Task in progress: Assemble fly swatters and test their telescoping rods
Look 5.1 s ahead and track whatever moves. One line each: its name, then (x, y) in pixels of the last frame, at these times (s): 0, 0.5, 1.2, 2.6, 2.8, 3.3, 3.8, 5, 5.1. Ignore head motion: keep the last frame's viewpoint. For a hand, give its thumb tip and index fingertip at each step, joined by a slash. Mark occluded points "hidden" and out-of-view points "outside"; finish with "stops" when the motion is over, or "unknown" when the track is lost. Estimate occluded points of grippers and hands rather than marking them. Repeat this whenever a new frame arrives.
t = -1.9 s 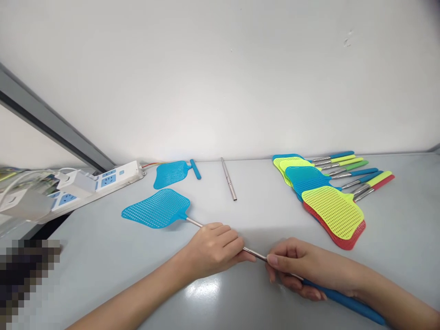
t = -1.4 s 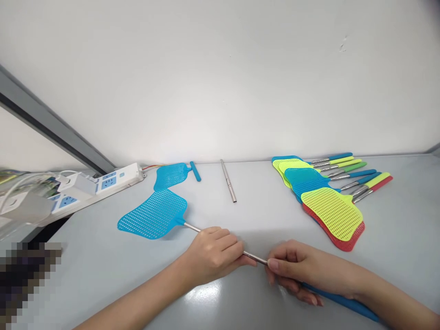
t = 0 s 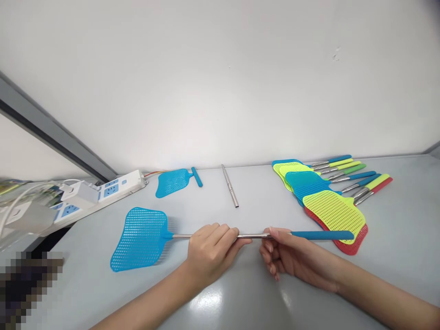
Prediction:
blue telescoping fly swatter: (227, 237) (224, 228) (227, 222) (233, 218) (232, 217) (233, 214) (229, 219) stops
left hand: (244, 238)/(234, 240) (241, 230)/(231, 234) (236, 226)/(226, 226) (236, 222)/(228, 224) (241, 220)/(240, 222) (243, 226)/(258, 213) (249, 226)/(263, 216) (258, 224)/(260, 221) (259, 224)/(261, 221)
right hand: (270, 227)/(270, 251) (255, 219)/(266, 243) (259, 221)/(276, 238) (262, 212)/(278, 230) (264, 209)/(278, 229) (266, 207)/(280, 226) (266, 211)/(281, 234) stops

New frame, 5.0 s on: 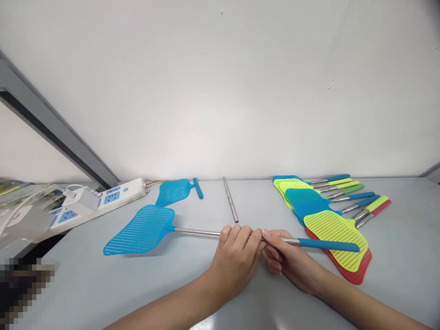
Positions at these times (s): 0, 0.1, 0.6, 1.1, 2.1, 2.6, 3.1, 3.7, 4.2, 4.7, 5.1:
left hand: (259, 244)/(261, 241) (260, 244)/(261, 241) (268, 251)/(261, 245) (267, 250)/(263, 245) (261, 247)/(260, 246) (259, 243)/(253, 249) (258, 242)/(249, 247) (258, 243)/(243, 245) (255, 241)/(240, 242) (255, 240)/(239, 240) (253, 240)/(237, 240)
right hand: (266, 230)/(279, 257) (266, 229)/(279, 257) (264, 233)/(277, 259) (264, 235)/(281, 267) (263, 235)/(277, 264) (262, 235)/(279, 258) (263, 237)/(281, 257) (266, 239)/(284, 257) (269, 238)/(288, 256) (273, 238)/(292, 256) (275, 238)/(295, 255)

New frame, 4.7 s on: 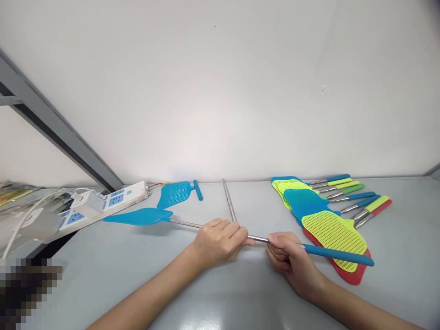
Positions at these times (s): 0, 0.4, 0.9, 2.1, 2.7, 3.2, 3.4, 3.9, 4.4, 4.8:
blue telescoping fly swatter: (229, 233) (230, 233) (232, 234) (224, 241) (224, 241) (223, 241) (224, 241) (225, 234) (223, 232) (223, 229)
left hand: (252, 240)/(236, 240) (250, 239)/(235, 239) (253, 241)/(245, 239) (251, 247)/(261, 239) (259, 247)/(257, 244) (262, 248)/(249, 254) (263, 250)/(249, 255) (266, 247)/(246, 246) (261, 250)/(239, 244) (257, 249)/(233, 241)
right hand: (269, 237)/(288, 255) (271, 237)/(290, 254) (274, 234)/(291, 256) (264, 238)/(281, 262) (264, 235)/(280, 262) (258, 236)/(275, 265) (258, 236)/(275, 265) (260, 234)/(273, 257) (258, 238)/(274, 269) (260, 237)/(276, 268)

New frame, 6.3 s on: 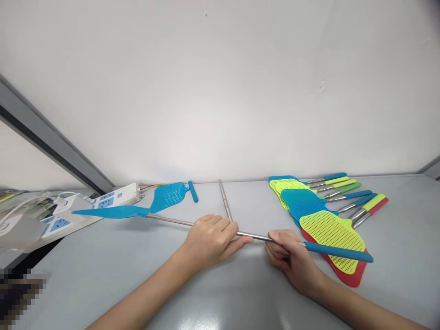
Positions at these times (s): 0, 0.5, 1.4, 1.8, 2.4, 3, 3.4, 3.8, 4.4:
blue telescoping fly swatter: (220, 230) (212, 242) (205, 247) (205, 246) stops
left hand: (248, 238)/(227, 239) (257, 246)/(243, 251) (258, 248)/(247, 258) (258, 249)/(245, 259) (258, 248)/(245, 257) stops
right hand: (270, 232)/(289, 255) (267, 231)/(282, 263) (260, 238)/(274, 268) stops

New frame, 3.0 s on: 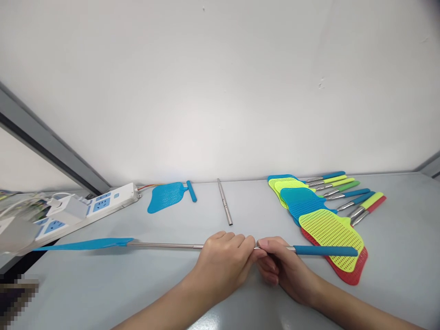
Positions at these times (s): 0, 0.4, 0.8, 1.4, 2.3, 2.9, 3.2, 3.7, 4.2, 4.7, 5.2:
blue telescoping fly swatter: (206, 247) (205, 246) (205, 246) (206, 245) (204, 239) (207, 234) (210, 234) (212, 235) (212, 233) (214, 233) (210, 229)
left hand: (258, 250)/(245, 258) (258, 250)/(245, 258) (257, 248)/(244, 257) (258, 249)/(244, 256) (262, 245)/(242, 248) (265, 243)/(240, 245) (263, 246)/(237, 246) (257, 246)/(233, 246) (252, 244)/(227, 244) (249, 243)/(224, 245) (245, 235)/(225, 239)
right hand: (259, 240)/(274, 265) (259, 241)/(275, 266) (260, 241)/(276, 266) (260, 241)/(275, 264) (264, 236)/(284, 254) (269, 233)/(296, 252) (270, 233)/(296, 255) (270, 233)/(295, 257) (270, 233)/(294, 256) (272, 234)/(296, 260) (269, 224)/(285, 252)

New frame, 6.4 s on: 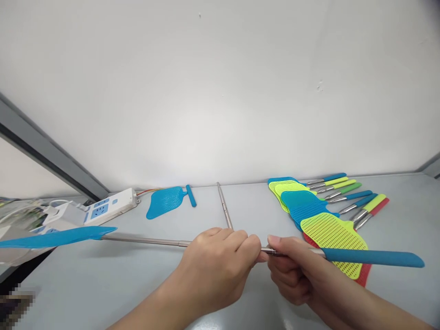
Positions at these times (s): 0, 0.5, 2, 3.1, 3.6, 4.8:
left hand: (258, 252)/(246, 262) (245, 238)/(233, 250) (253, 246)/(246, 251) (251, 246)/(241, 252) (250, 246)/(241, 252) (251, 247)/(244, 254)
right hand: (268, 237)/(296, 268) (276, 229)/(302, 254) (261, 232)/(274, 254) (261, 234)/(273, 255) stops

